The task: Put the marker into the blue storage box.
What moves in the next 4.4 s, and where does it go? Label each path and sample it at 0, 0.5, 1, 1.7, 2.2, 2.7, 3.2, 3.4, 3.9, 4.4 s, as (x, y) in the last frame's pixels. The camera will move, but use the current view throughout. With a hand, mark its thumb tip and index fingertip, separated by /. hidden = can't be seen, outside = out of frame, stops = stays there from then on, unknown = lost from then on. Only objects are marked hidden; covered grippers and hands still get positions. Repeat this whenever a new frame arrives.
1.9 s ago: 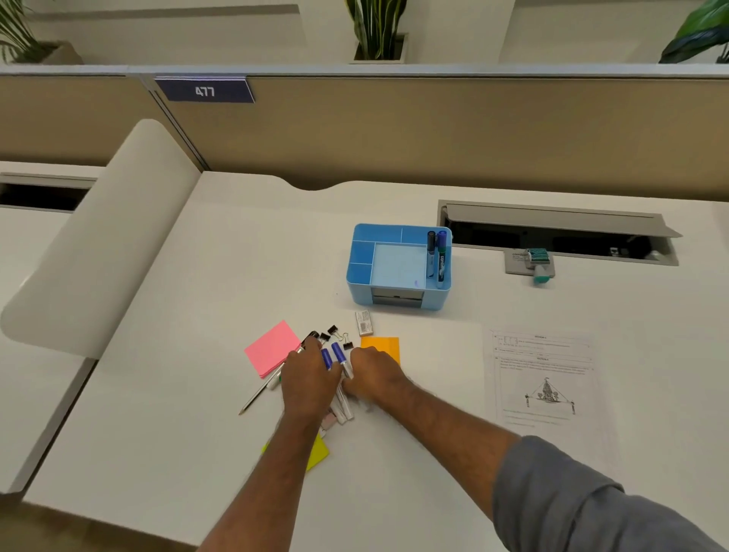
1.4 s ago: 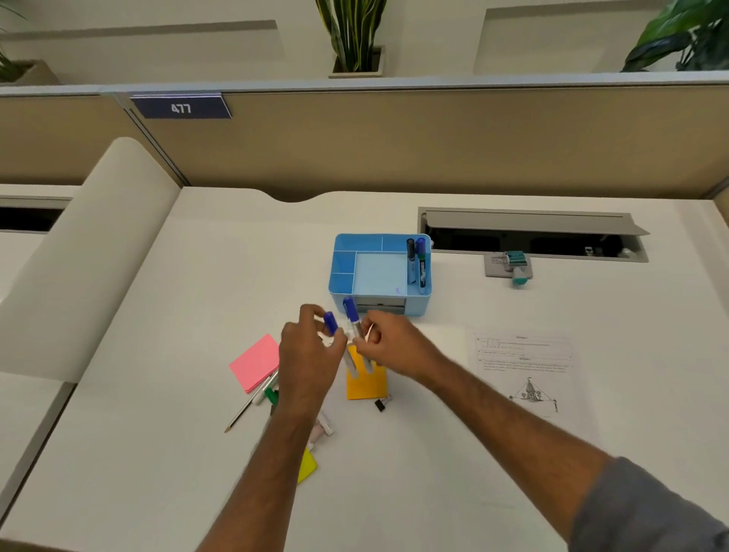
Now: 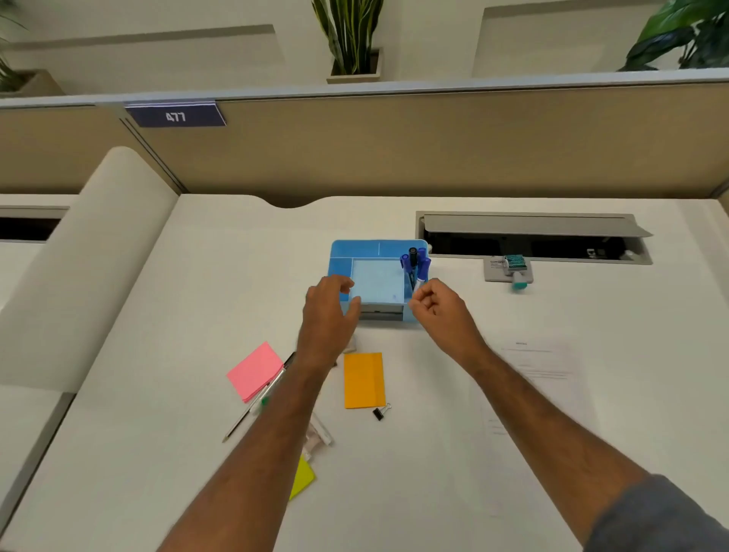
blue-capped white marker: (322, 431) (322, 431) (322, 431) (309, 408) (373, 321) (431, 266) (422, 275) stops
green-capped white marker: (265, 403) (265, 403) (265, 403) (277, 422) (340, 347) (406, 258) (412, 278) stops
left hand: (357, 299)/(351, 285) (271, 374)/(273, 376) (270, 403)/(263, 421) (272, 401)/(260, 418) (335, 323)/(327, 334) (408, 240)/(396, 242) (390, 278)/(382, 266) (351, 306)/(349, 302) (281, 371)/(279, 364) (288, 372)/(279, 372)
right hand: (415, 301)/(418, 304) (328, 391)/(331, 393) (303, 408)/(312, 400) (319, 414)/(330, 403) (373, 325)/(378, 320) (429, 272)/(436, 264) (436, 288)/(442, 280) (432, 302)/(435, 299) (404, 348)/(408, 344) (392, 362)/(395, 358)

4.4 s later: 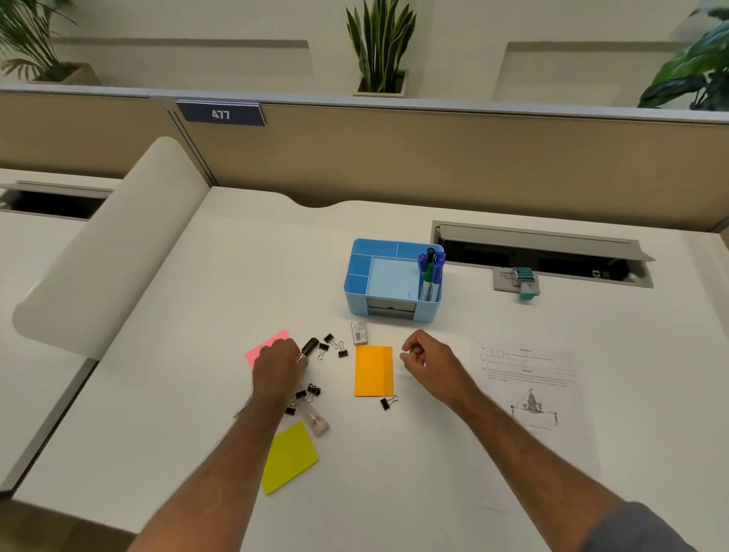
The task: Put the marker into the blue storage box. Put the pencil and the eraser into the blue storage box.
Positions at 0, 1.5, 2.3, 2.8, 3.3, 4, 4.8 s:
black-capped white marker: (303, 354) (434, 279) stops
dark pencil: (239, 412) (239, 412) (269, 383) (335, 344) (375, 285) (353, 285) hidden
small pink-capped tube: (313, 417) (313, 417) (313, 417) (313, 417) (313, 417) (317, 421) (357, 325)
left hand: (302, 357)/(294, 356) (280, 374)/(279, 365) (258, 389)/(256, 394) (334, 348)/(332, 349) (304, 366)/(290, 354) (316, 399)/(294, 398) (346, 325)/(345, 331)
right hand: (403, 353)/(406, 350) (443, 281)/(451, 266) (403, 333)/(404, 337) (342, 363)/(336, 342) (377, 301)/(382, 298) (358, 284)/(359, 281) (361, 317)/(363, 305)

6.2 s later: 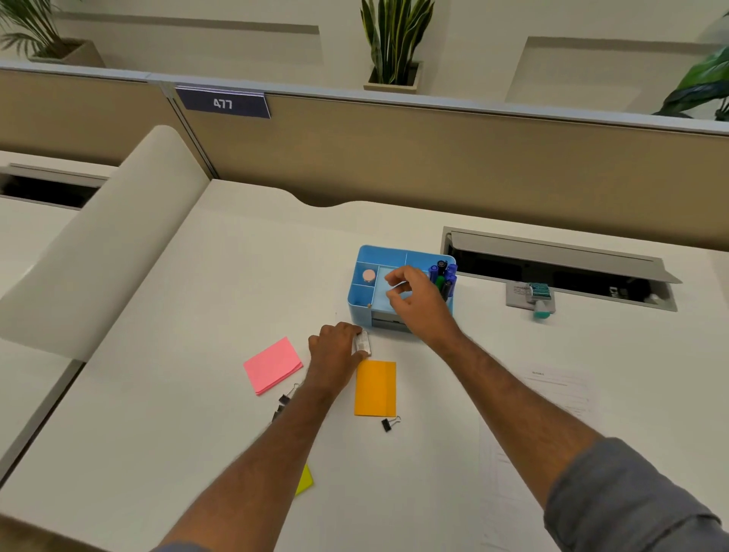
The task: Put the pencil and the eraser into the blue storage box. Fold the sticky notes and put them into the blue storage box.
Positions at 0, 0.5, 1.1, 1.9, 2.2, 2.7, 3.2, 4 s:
white eraser: (362, 340) (361, 340) (377, 309) hidden hidden hidden hidden hidden
left hand: (369, 350)/(359, 327) (367, 345)/(363, 335) (375, 318)/(363, 308) (360, 363)/(358, 360) (371, 375)/(366, 366) (381, 411)/(371, 353) stops
right hand: (392, 289)/(390, 282) (392, 326)/(390, 322) (387, 309)/(387, 298) (397, 254)/(395, 248) (381, 285)/(379, 278) (398, 378)/(398, 367) (408, 398)/(413, 391) (395, 394)/(391, 393)

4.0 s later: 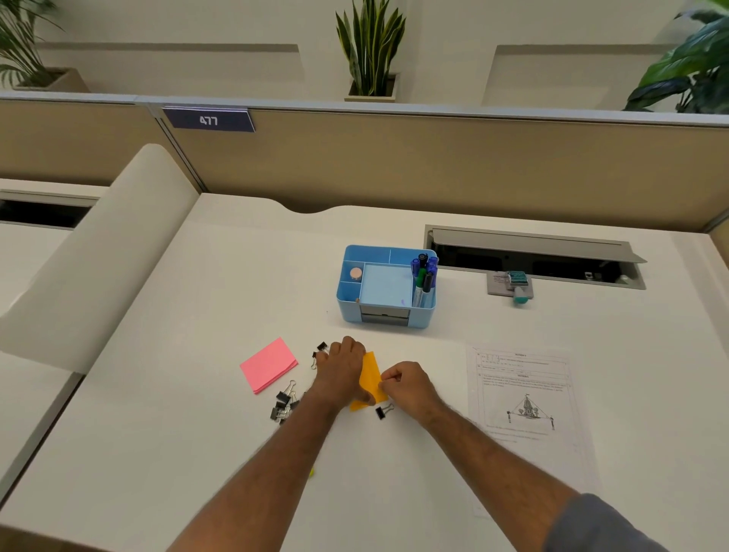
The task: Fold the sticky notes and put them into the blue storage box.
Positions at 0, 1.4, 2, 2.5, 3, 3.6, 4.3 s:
orange sticky note pad: (369, 381) (376, 359) (382, 361) (380, 365) (379, 388) (376, 393) (372, 410)
pink sticky note pad: (269, 364) (269, 364) (273, 363) (276, 361) (357, 376) (372, 388) (367, 409)
yellow sticky note pad: (311, 472) (311, 472) (311, 472) (311, 472) (311, 472) (311, 472) (275, 506)
left hand: (375, 402)/(360, 349) (323, 344)/(321, 340) (275, 376)/(252, 356) (250, 354)/(257, 347) (330, 370)/(335, 364) (344, 383)/(343, 375) (289, 480)/(265, 455)
right hand: (387, 383)/(383, 383) (384, 359)/(389, 352) (390, 361)/(394, 355) (391, 359)/(391, 355) (393, 367)/(380, 369) (380, 384)/(378, 377) (378, 404)/(375, 394)

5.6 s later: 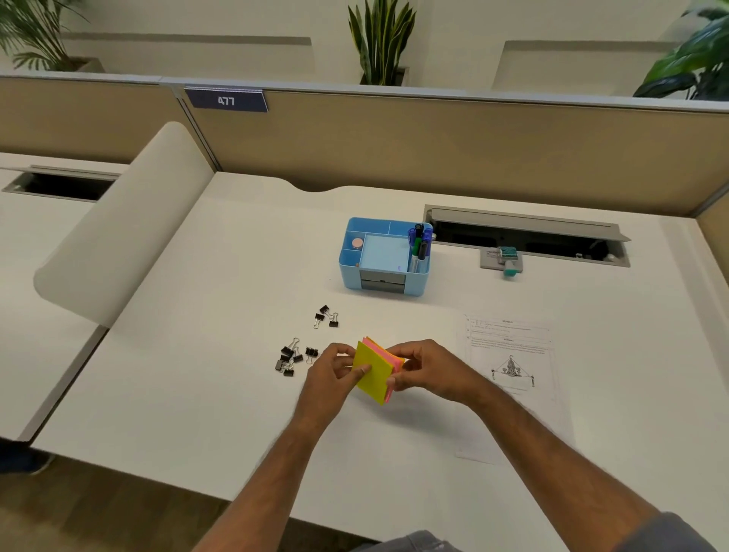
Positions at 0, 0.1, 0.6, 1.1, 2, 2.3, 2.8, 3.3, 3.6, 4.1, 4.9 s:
orange sticky note pad: (386, 366) (388, 366) (402, 357) (406, 360) (413, 374) (413, 373) (412, 354) (417, 290) (420, 229) (415, 199) (399, 225)
pink sticky note pad: (383, 366) (385, 366) (402, 360) (406, 362) (412, 376) (413, 375) (412, 356) (417, 292) (420, 231) (416, 201) (399, 228)
yellow sticky note pad: (374, 371) (376, 369) (401, 366) (406, 370) (414, 379) (414, 379) (412, 361) (416, 296) (420, 236) (418, 206) (401, 231)
left hand: (368, 367)/(356, 357) (371, 364)/(365, 351) (389, 371)/(382, 371) (393, 367)/(400, 353) (405, 382)/(413, 375) (405, 382)/(413, 374) (405, 368)/(414, 357) (413, 317)/(403, 307) (384, 327)/(370, 306) (390, 335)/(371, 313) (389, 319)/(377, 301)
right hand: (387, 381)/(378, 360) (390, 377)/(381, 358) (420, 361)/(419, 352) (427, 370)/(421, 363) (421, 377)/(417, 370) (424, 377)/(421, 377) (424, 362)/(426, 363) (431, 298)/(435, 291) (437, 235)/(440, 227) (428, 195)/(429, 188) (403, 219)/(395, 219)

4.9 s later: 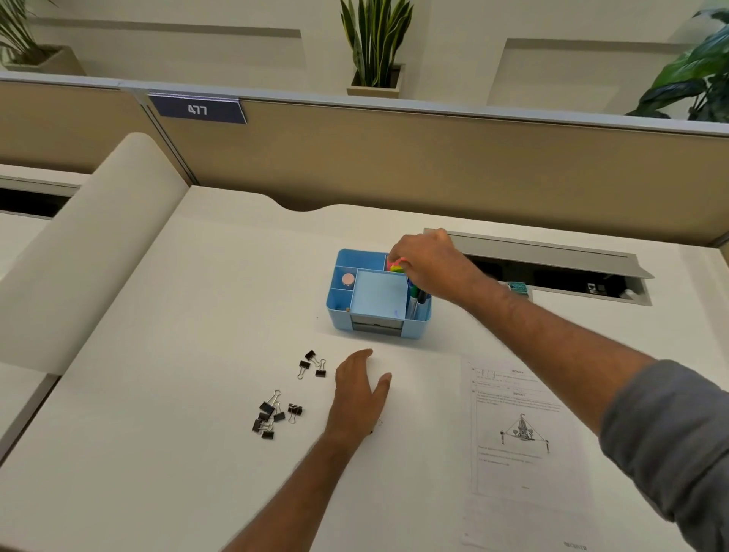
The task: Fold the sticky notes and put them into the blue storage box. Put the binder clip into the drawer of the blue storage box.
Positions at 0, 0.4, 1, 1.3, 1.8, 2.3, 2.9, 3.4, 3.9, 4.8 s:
black binder clip: (370, 430) (370, 430) (370, 430) (370, 430) (370, 430) (370, 430) (371, 430) (384, 363) (386, 356) (390, 344)
bunch of three black binder clips: (312, 364) (312, 364) (312, 364) (312, 364) (312, 364) (316, 365) (317, 366) (320, 367) (321, 372) (374, 338)
left hand: (384, 374)/(370, 349) (383, 335)/(364, 324) (375, 331)/(367, 324) (368, 346)/(365, 341) (359, 362)/(363, 355) (331, 371)/(327, 361) (323, 377)/(324, 370) (324, 381)/(329, 374) (335, 387)/(329, 374) (346, 342)/(337, 334)
right hand: (401, 260)/(391, 259) (408, 317)/(384, 301) (412, 322)/(385, 305) (413, 324)/(384, 304) (404, 326)/(379, 301) (364, 405)/(351, 392) (374, 433)/(372, 426) (384, 371)/(384, 358) (392, 342)/(391, 322) (385, 381)/(383, 375)

